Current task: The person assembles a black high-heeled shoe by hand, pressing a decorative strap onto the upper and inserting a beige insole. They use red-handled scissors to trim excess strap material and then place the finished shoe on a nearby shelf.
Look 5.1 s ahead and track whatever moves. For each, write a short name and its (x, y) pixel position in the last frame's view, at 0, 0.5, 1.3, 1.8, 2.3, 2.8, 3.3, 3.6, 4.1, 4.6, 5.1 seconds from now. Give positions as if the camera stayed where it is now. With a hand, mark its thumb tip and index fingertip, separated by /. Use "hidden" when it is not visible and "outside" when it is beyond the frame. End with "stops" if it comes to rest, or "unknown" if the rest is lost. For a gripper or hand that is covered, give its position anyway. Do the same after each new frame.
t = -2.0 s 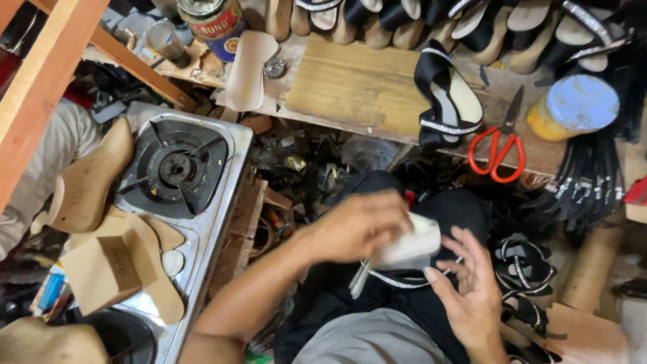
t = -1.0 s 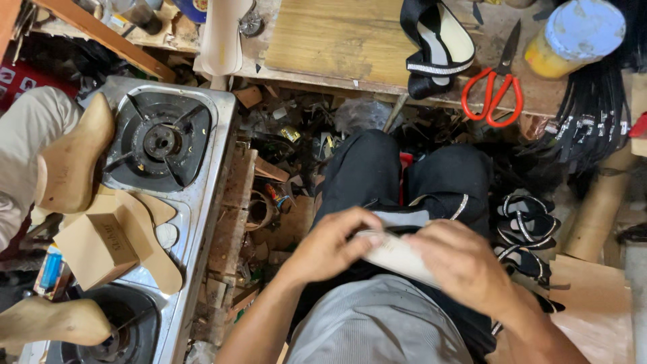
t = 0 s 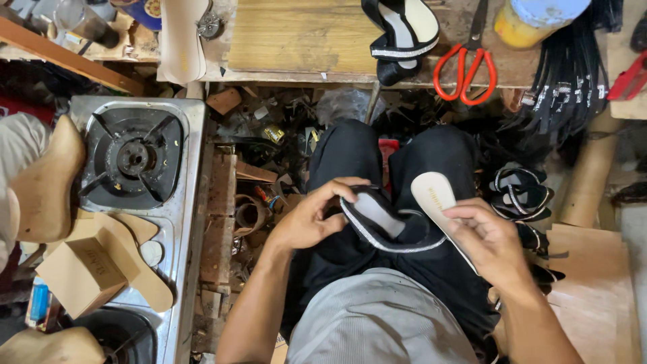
black high-heeled shoe with rhinestone strap: (391, 221) (395, 235) (395, 239) (390, 234) (395, 225) (399, 237) (396, 236) (396, 236) (395, 241) (389, 242) (387, 251)
beige insole with gold lettering: (445, 215) (438, 230) (441, 234) (424, 223) (432, 216) (416, 226) (408, 226) (407, 226) (406, 232) (397, 244) (398, 248)
left hand: (343, 224)/(353, 202) (357, 228)/(378, 189) (373, 230)/(379, 192) (370, 231)/(375, 188) (382, 211)/(383, 180) (384, 235)/(389, 186) (382, 235)/(389, 186) (382, 236)/(391, 187) (385, 215)/(390, 196) (368, 215)/(377, 203) (370, 221)/(375, 214)
right hand: (455, 228)/(447, 219) (439, 234)/(438, 225) (450, 237)/(444, 228) (413, 243)/(424, 216) (423, 237)/(430, 211) (421, 247)/(420, 225) (414, 246)/(412, 224) (412, 245)/(410, 224) (410, 252)/(408, 231) (416, 259)/(412, 238) (425, 260)/(413, 244)

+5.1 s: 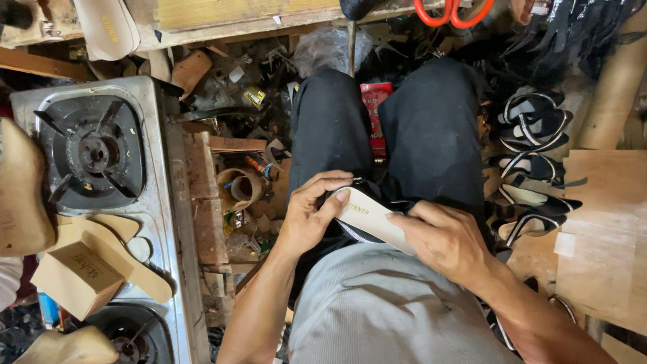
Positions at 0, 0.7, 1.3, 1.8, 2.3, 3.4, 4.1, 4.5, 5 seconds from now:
black high-heeled shoe with rhinestone strap: (376, 215) (376, 226) (324, 98) (339, 122) (361, 137) (359, 154) (363, 160) (370, 168) (368, 177)
beige insole with gold lettering: (377, 220) (372, 229) (325, 127) (345, 148) (361, 159) (370, 181) (373, 191) (377, 199) (375, 207)
left hand: (343, 194)/(349, 184) (358, 217)/(359, 206) (340, 155)/(347, 154) (361, 177)/(365, 173) (373, 187)/(373, 189) (374, 182)/(375, 169) (366, 181)/(372, 177) (368, 188)/(368, 183) (359, 185)/(355, 177)
right hand: (409, 230)/(392, 215) (402, 232)/(384, 221) (411, 190)/(415, 162) (377, 188)/(384, 180) (416, 182)/(408, 183) (387, 188)/(383, 183) (383, 185)/(383, 187) (383, 181)/(387, 174) (383, 182)/(386, 172)

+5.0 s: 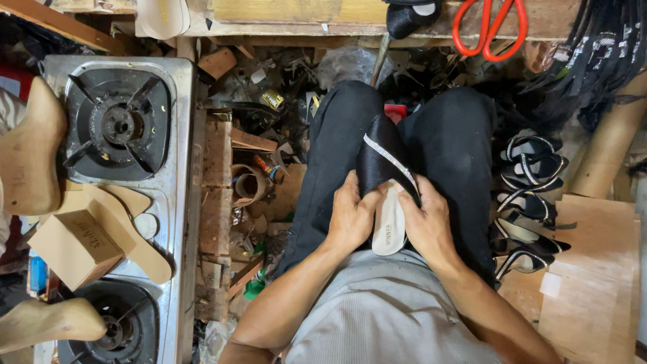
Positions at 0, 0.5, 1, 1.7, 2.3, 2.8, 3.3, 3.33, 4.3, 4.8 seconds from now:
black high-heeled shoe with rhinestone strap: (387, 182) (385, 186) (363, 159) (353, 152) (383, 220) (396, 210) (395, 190) (395, 189) (395, 212) (391, 254)
beige insole with gold lettering: (390, 211) (390, 220) (374, 186) (369, 179) (405, 206) (405, 196) (397, 188) (396, 187) (377, 202) (377, 254)
left hand: (380, 187)/(375, 181) (379, 185)/(372, 179) (352, 153)/(347, 143) (342, 151)/(336, 135) (369, 186)/(402, 147) (402, 181)/(407, 132) (399, 161)/(400, 134) (398, 161)/(399, 135) (348, 176)/(348, 153) (350, 255)/(361, 237)
right hand: (401, 189)/(404, 181) (395, 183)/(400, 175) (396, 202)/(388, 200) (396, 200)/(391, 191) (422, 164)/(407, 155) (427, 142)/(416, 133) (410, 155)/(406, 126) (410, 155)/(406, 127) (442, 196)/(432, 185) (437, 232)/(432, 222)

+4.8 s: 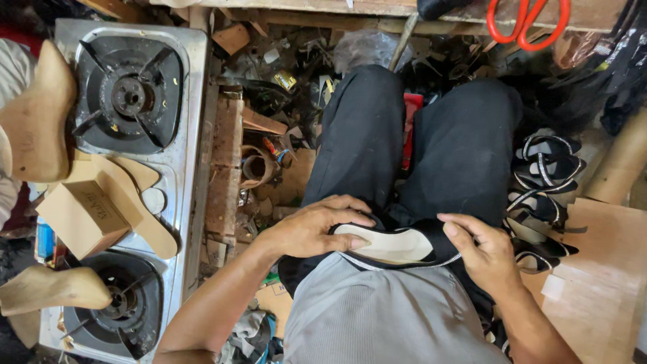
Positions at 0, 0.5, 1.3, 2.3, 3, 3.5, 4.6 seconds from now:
black high-heeled shoe with rhinestone strap: (399, 246) (400, 242) (405, 242) (412, 166) (404, 167) (379, 160) (364, 138)
beige insole with gold lettering: (385, 245) (384, 242) (400, 240) (408, 206) (404, 203) (389, 193) (380, 162)
left hand: (358, 244)/(371, 226) (365, 245)/(373, 224) (394, 237)/(379, 234) (401, 179)/(389, 156) (396, 176)/(393, 157) (327, 115)/(399, 117) (281, 100)/(350, 77)
right hand: (449, 226)/(444, 216) (438, 223)/(437, 213) (430, 223)/(430, 213) (425, 169)/(423, 156) (415, 180)/(414, 178) (397, 189)/(394, 177) (394, 202)/(399, 172)

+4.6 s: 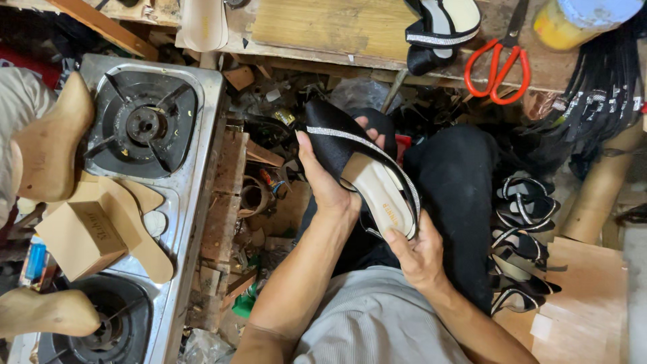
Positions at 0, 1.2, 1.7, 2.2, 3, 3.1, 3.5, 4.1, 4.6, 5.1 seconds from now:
black high-heeled shoe with rhinestone strap: (365, 172) (366, 183) (378, 192) (376, 194) (378, 207) (380, 206) (377, 211) (411, 242) (382, 206) (395, 243)
beige insole with gold lettering: (379, 194) (376, 203) (397, 205) hidden hidden hidden (383, 245) (401, 267) (366, 203) (392, 229)
left hand: (294, 136)/(354, 119) (317, 139)/(367, 142) (339, 159)/(384, 162) (339, 161)/(382, 165) (346, 170)/(381, 176) (346, 171)/(382, 179) (347, 172)/(388, 184) (392, 193)/(423, 209) (303, 156)/(349, 156) (355, 156)/(393, 182)
right hand: (391, 231)/(395, 204) (390, 217)/(408, 184) (347, 249)/(375, 190) (345, 260)/(370, 195) (352, 258)/(363, 216) (355, 258)/(365, 220) (363, 269)/(373, 220) (452, 187)/(460, 165) (455, 242)/(455, 216) (404, 199)/(411, 204)

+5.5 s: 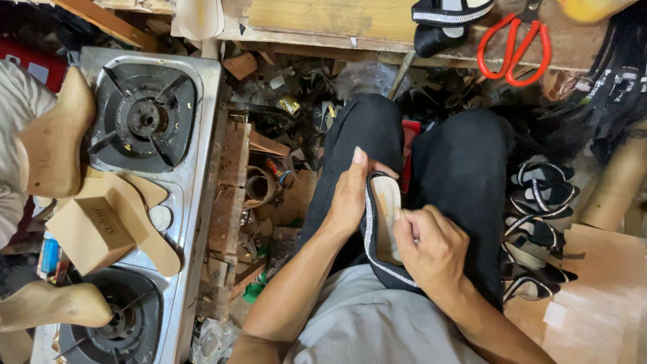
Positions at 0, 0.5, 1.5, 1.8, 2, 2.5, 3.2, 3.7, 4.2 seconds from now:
black high-heeled shoe with rhinestone strap: (390, 233) (398, 235) (424, 249) (430, 257) (427, 253) (427, 256) (405, 233) (419, 223) (398, 180)
beige insole with gold lettering: (387, 218) (398, 224) (428, 242) (433, 251) (431, 244) (431, 246) (405, 218) (401, 217) (390, 205)
left hand: (355, 151)/(394, 178) (368, 152)/(403, 180) (418, 224)/(430, 165) (426, 228)/(441, 175) (423, 221)/(439, 173) (426, 208)/(437, 183) (387, 172)/(401, 166) (365, 212)/(368, 191) (398, 193)/(404, 188)
right hand: (400, 213)/(406, 219) (408, 194)/(417, 203) (437, 212)/(432, 183) (444, 221)/(436, 195) (458, 211)/(435, 190) (455, 206)/(440, 188) (427, 203)/(422, 185) (478, 202)/(474, 186) (433, 199)/(441, 164)

